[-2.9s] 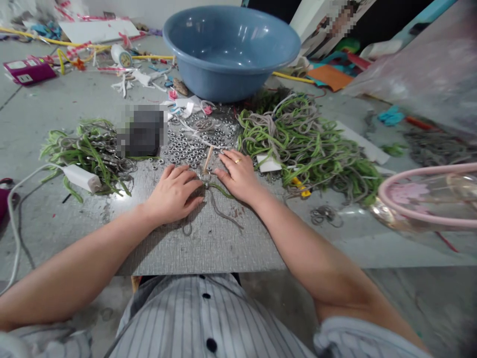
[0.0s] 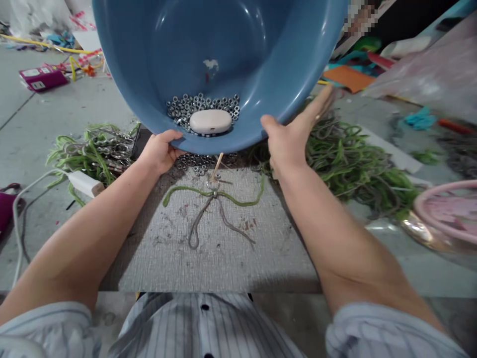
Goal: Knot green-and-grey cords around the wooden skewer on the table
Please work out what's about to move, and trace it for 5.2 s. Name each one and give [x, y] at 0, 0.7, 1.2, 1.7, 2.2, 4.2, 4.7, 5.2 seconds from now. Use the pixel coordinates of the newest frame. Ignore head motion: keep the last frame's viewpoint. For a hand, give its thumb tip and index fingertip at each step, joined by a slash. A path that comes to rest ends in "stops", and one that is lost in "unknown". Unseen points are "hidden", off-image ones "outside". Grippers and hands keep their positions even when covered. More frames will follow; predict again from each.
blue plastic basin: [220, 60] [243, 71] [245, 71] [252, 69] [251, 68] [221, 64] [216, 62] [217, 65]
white oval case: [210, 121] [222, 126] [246, 109] [245, 110] [244, 111] hidden hidden hidden
heap of small metal nuts: [195, 107] [199, 114] [207, 117] [211, 127] [216, 141] [213, 163] stops
left hand: [182, 135]/[176, 132] [186, 136]/[180, 131] [177, 133]/[172, 125] stops

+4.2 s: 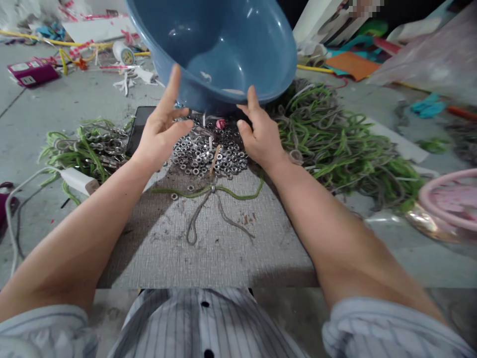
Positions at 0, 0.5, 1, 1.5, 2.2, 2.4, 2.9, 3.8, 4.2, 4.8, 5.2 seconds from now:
blue plastic basin: [215, 50] [209, 48] [210, 51] [205, 48] [208, 66] stops
right hand: [238, 122]/[236, 92] [237, 124]/[248, 82] [226, 116]/[219, 77] [214, 101]/[213, 69] [236, 179]/[229, 180] [229, 176]/[221, 171] [223, 179]/[220, 178] [214, 199]/[215, 200] [212, 203]/[213, 202] [256, 175]/[268, 180] [254, 169]/[253, 172]

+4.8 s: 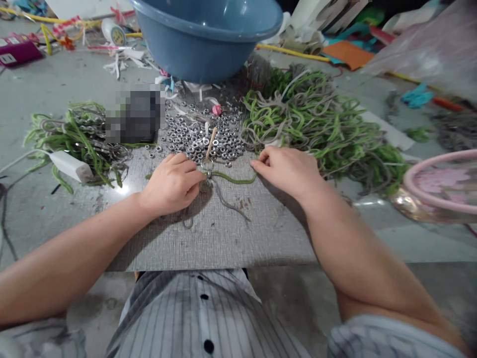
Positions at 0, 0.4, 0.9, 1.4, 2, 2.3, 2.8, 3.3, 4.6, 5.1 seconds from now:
left hand: [196, 178]/[199, 183] [198, 176]/[205, 175] [217, 186]/[215, 173] [211, 181]/[206, 185] [211, 185]/[202, 190] [213, 190]/[202, 194] [205, 185]/[200, 189] [204, 184]/[201, 185] stops
right hand: [251, 162]/[263, 167] [249, 154]/[248, 158] [223, 180]/[226, 188] [220, 188]/[215, 182] [215, 188]/[215, 191] [216, 193]/[218, 196] [219, 184]/[220, 188] [217, 182]/[219, 187] [219, 183]/[222, 186] [214, 184]/[214, 186]

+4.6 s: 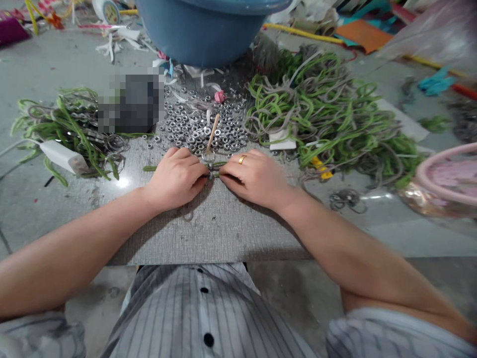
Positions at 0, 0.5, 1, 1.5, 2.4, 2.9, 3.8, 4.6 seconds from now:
green-and-grey knotted cord piece: [213, 173] [212, 173] [211, 174] [208, 174] [206, 174] [206, 175] [204, 176] [196, 173]
left hand: [204, 176]/[201, 178] [204, 176]/[200, 177] [205, 173]/[199, 178] [196, 176]/[195, 180] [181, 178]/[180, 183] [175, 179]/[172, 185] [180, 161]/[175, 164] [182, 155]/[181, 161]
right hand: [220, 175]/[223, 178] [214, 176]/[215, 178] [211, 180]/[212, 175] [212, 180]/[212, 177] [213, 179]/[213, 177] [213, 179]/[213, 177] [211, 182]/[210, 170] [205, 213]/[193, 189]

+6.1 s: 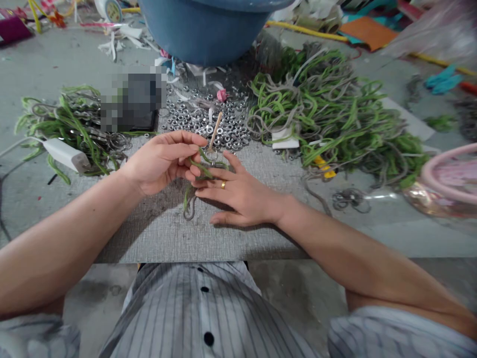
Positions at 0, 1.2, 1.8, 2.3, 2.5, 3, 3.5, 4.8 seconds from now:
green-and-grey knotted cord piece: [203, 171] [209, 173] [201, 179] [209, 175] [212, 176] [219, 169] [218, 170] [217, 174]
left hand: [197, 149]/[204, 147] [188, 191]/[195, 162] [175, 183]/[197, 158] [188, 160]/[209, 147] [215, 182]/[230, 166] [211, 174]/[214, 178] [210, 174]/[209, 178] [207, 177]/[206, 180]
right hand: [208, 220]/[195, 198] [227, 168]/[222, 170] [211, 199]/[204, 197] [223, 180]/[215, 180] [222, 177]/[219, 180] [220, 173]/[222, 182] [219, 175]/[219, 179] [219, 178]/[221, 178]

